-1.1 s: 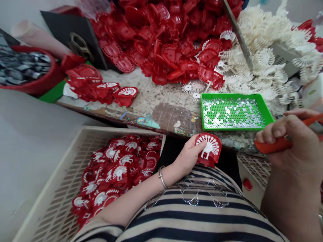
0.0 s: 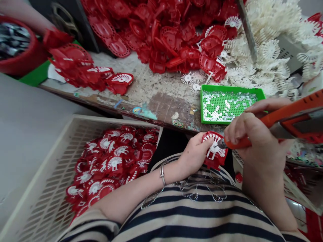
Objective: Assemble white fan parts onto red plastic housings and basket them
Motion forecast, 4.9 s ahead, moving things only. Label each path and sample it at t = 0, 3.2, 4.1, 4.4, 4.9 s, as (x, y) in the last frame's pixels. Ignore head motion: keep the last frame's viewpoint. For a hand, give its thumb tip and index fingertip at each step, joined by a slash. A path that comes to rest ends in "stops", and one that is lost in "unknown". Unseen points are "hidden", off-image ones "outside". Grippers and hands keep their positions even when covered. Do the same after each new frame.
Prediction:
red housing with white fan: (215, 149) (213, 137) (208, 137) stops
orange electric screwdriver: (280, 121) (321, 116) stops
left hand: (217, 138)/(217, 142) (209, 129)/(212, 124) (201, 125)/(206, 122) stops
right hand: (237, 116)/(254, 111) (237, 143)/(253, 123) (207, 144)/(214, 123) stops

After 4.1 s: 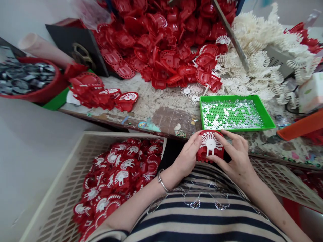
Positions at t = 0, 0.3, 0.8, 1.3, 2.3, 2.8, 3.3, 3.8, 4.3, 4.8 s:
left hand: (202, 135)/(206, 132) (201, 134)/(207, 132) (202, 135)/(207, 132) (209, 144)/(208, 133) (200, 134)/(205, 134) (198, 133)/(204, 134) (206, 143)/(206, 135) (207, 145)/(206, 137) (205, 143)/(206, 138) (198, 137)/(204, 137)
right hand: (210, 154)/(214, 132) (209, 153)/(214, 134) (209, 153)/(214, 134) (208, 154)/(213, 135) (207, 155)/(211, 136) (207, 155)/(210, 135) (208, 157)/(212, 136) (209, 158)/(213, 137) (208, 160)/(213, 138) (208, 160)/(211, 139)

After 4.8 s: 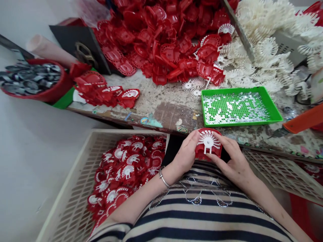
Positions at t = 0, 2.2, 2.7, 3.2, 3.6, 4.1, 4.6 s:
red housing with white fan: (208, 144) (136, 166) (126, 173) stops
left hand: (200, 131)/(206, 131) (122, 175)/(118, 171) (155, 191)/(157, 188) (156, 176)/(161, 167) (155, 172)/(161, 165) (156, 165)/(162, 160) (155, 156)/(159, 154)

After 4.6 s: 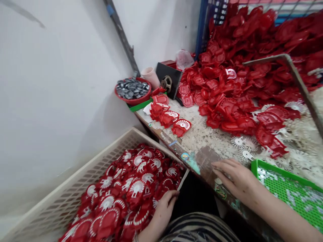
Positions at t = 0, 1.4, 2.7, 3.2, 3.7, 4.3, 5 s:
red plastic housing: hidden (290, 124) (264, 135) (258, 137) (264, 135) (271, 142) (270, 143)
white plastic fan part: hidden hidden hidden hidden hidden (285, 137) (274, 137)
left hand: (176, 197)/(180, 195) (229, 123)/(227, 108) (262, 129)/(260, 121) (258, 130)/(254, 127) (274, 130)/(265, 127) (271, 153)/(269, 131) (276, 138)/(271, 131)
right hand: (220, 166)/(214, 163) (309, 133)/(304, 137) (285, 128)/(274, 136) unknown

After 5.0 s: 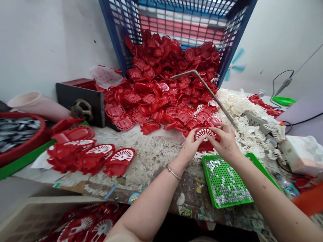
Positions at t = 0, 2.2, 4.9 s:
left hand: (205, 135)/(202, 129) (189, 129)/(189, 128) unknown
right hand: (206, 135)/(208, 129) (171, 119)/(170, 118) (231, 131)/(233, 130)

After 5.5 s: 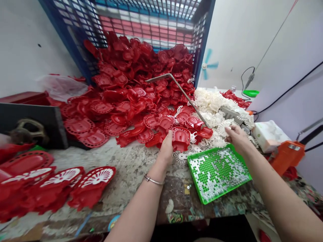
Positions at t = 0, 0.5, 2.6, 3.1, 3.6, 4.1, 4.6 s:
red plastic housing: (180, 139) hidden (186, 140) (187, 139) (185, 138) (187, 139) (186, 140)
white plastic fan part: (226, 128) (199, 131) (187, 134) (187, 133) (185, 133) (186, 134) (186, 136)
right hand: (222, 125)/(223, 127) (198, 131)/(202, 130) (186, 133)/(191, 133) (186, 133)/(190, 131) (185, 134)/(190, 125) (189, 134)/(191, 125) (188, 139)/(188, 130)

